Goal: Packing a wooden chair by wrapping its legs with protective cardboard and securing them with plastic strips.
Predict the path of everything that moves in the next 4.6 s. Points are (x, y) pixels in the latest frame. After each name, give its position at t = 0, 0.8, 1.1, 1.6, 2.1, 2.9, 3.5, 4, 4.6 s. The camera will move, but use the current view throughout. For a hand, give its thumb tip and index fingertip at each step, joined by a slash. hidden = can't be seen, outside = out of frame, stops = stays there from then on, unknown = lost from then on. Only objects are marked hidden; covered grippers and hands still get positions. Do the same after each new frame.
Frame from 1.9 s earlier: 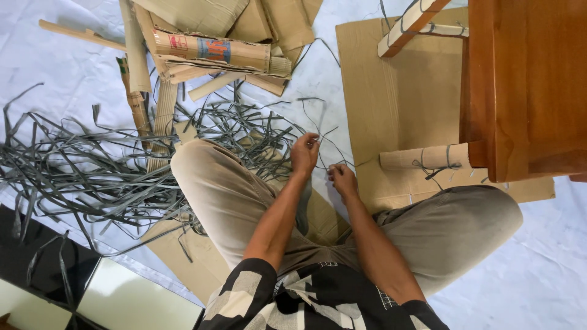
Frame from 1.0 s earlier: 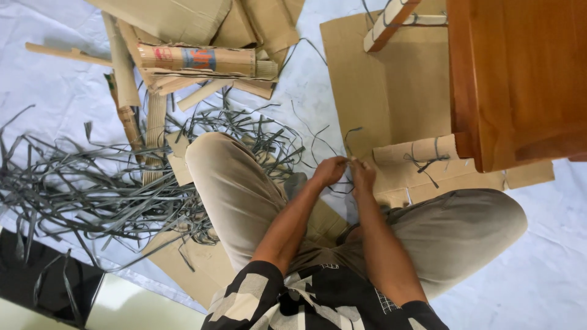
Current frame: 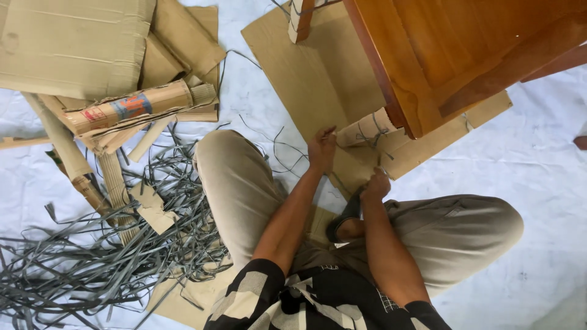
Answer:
dark gray plastic strip: (353, 147) (364, 129) (359, 128) (357, 141) (359, 141) (352, 142) stops
left hand: (335, 134)/(336, 127) (364, 119)/(371, 116) (353, 124)/(360, 116) (347, 131)/(345, 129) (347, 140)/(349, 138) (347, 148)/(350, 142) (347, 151)/(350, 146) (353, 152)/(352, 151) (350, 153)/(348, 152)
right hand: (380, 170)/(374, 166) (392, 149)/(391, 150) (384, 141)/(389, 128) (384, 138)/(383, 140) (386, 135)/(382, 136) (380, 138)/(380, 138) (375, 141)/(374, 142) (360, 147)/(360, 150) (356, 145)/(359, 151)

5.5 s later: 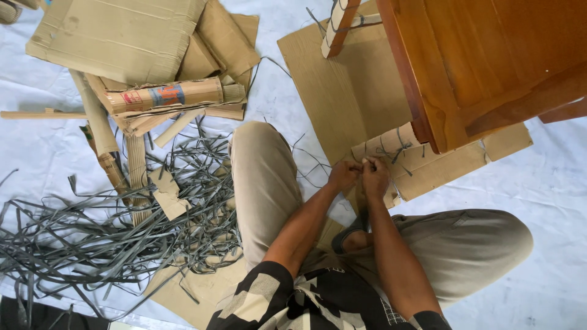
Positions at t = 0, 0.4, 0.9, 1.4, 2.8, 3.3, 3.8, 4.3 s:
left hand: (360, 173)/(362, 171) (359, 167)/(361, 164) (356, 160)/(352, 159) (364, 157)/(359, 157) (361, 164)/(366, 159) (359, 164)/(361, 161) (348, 157)/(349, 155) (349, 151)/(348, 150)
right hand: (363, 160)/(367, 158) (362, 165)/(363, 157) (364, 167)/(361, 158) (364, 163)/(363, 161) (365, 163)/(369, 165) (367, 161)/(370, 160) (364, 163)/(366, 159) (380, 164)/(384, 165)

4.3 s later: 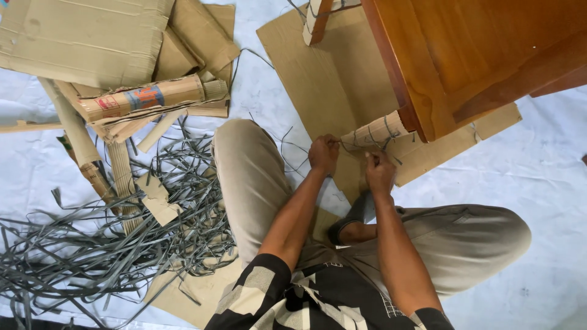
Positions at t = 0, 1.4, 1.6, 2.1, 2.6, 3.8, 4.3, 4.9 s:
left hand: (337, 143)/(336, 142) (347, 139)/(345, 139) (346, 144)/(343, 143) (346, 138)/(343, 138) (352, 146)/(349, 144) (360, 157)/(359, 157) (355, 161)/(356, 159) (352, 163)/(358, 158)
right hand: (368, 154)/(373, 155) (369, 161)/(366, 155) (369, 159)/(365, 154) (374, 161)/(373, 157) (365, 163)/(366, 155) (355, 174)/(352, 164) (356, 154)/(362, 155) (359, 156)/(360, 153)

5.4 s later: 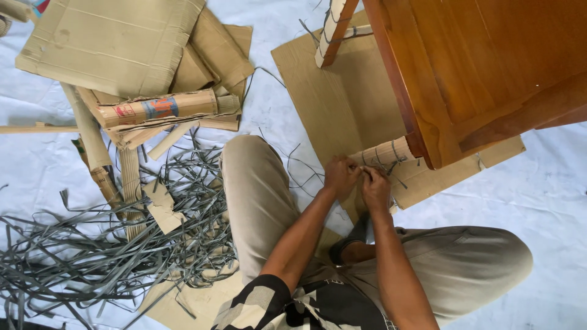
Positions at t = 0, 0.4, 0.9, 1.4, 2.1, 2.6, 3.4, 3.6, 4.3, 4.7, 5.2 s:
right hand: (364, 175)/(361, 168) (365, 171)/(364, 166) (366, 172)/(364, 168) (367, 169)/(372, 172) (365, 175)/(363, 169) (367, 174)/(362, 168) (367, 173)/(364, 169) (366, 173)/(367, 170) (376, 168)/(384, 164) (370, 169)/(384, 171) (373, 173)/(374, 175)

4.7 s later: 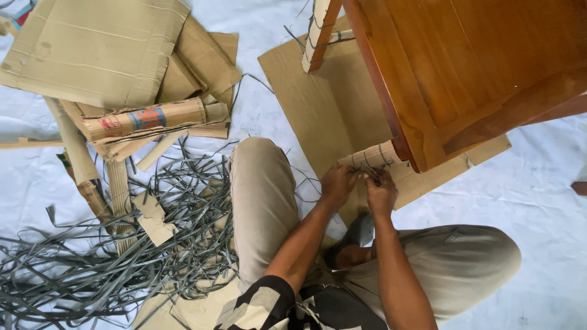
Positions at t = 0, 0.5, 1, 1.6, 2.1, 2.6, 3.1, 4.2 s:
dark gray plastic strip: (355, 167) (355, 167) (355, 167) (343, 160) stops
dark gray plastic strip: hidden hidden hidden hidden hidden (248, 181) (256, 184) (264, 190)
left hand: (357, 177)/(353, 172) (355, 174)/(354, 173) (356, 173)/(355, 172) (330, 180)/(328, 180) (279, 185)/(285, 186) (247, 186)/(241, 183) (251, 191)/(251, 192) (252, 185)/(253, 181)
right hand: (360, 172)/(374, 174) (363, 176)/(364, 177) (364, 172)/(363, 173) (330, 167)/(329, 169) (280, 179)/(279, 181) (265, 191)/(266, 192) (272, 193)/(272, 193) (274, 193)/(275, 194)

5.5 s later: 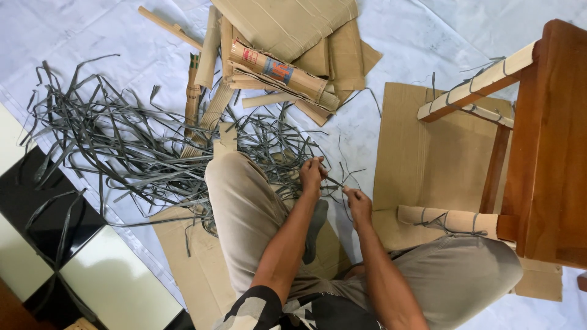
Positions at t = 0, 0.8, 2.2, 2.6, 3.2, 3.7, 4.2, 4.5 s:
dark gray plastic strip: (334, 182) (349, 191) (344, 193) (348, 194) (370, 206) (393, 234) (407, 239) (405, 239)
left hand: (315, 158)/(322, 160) (343, 195)/(346, 193) (340, 184)/(338, 187) (344, 182)/(348, 182) (371, 200)/(368, 199) (390, 208)/(393, 205) (418, 221)/(419, 222) (426, 228)/(424, 233)
right hand: (346, 188)/(344, 193) (356, 196)/(360, 189) (347, 198)/(348, 202) (352, 202)/(352, 205) (372, 214)/(371, 221) (387, 274)/(394, 266) (410, 256)/(413, 252) (399, 261)/(397, 259)

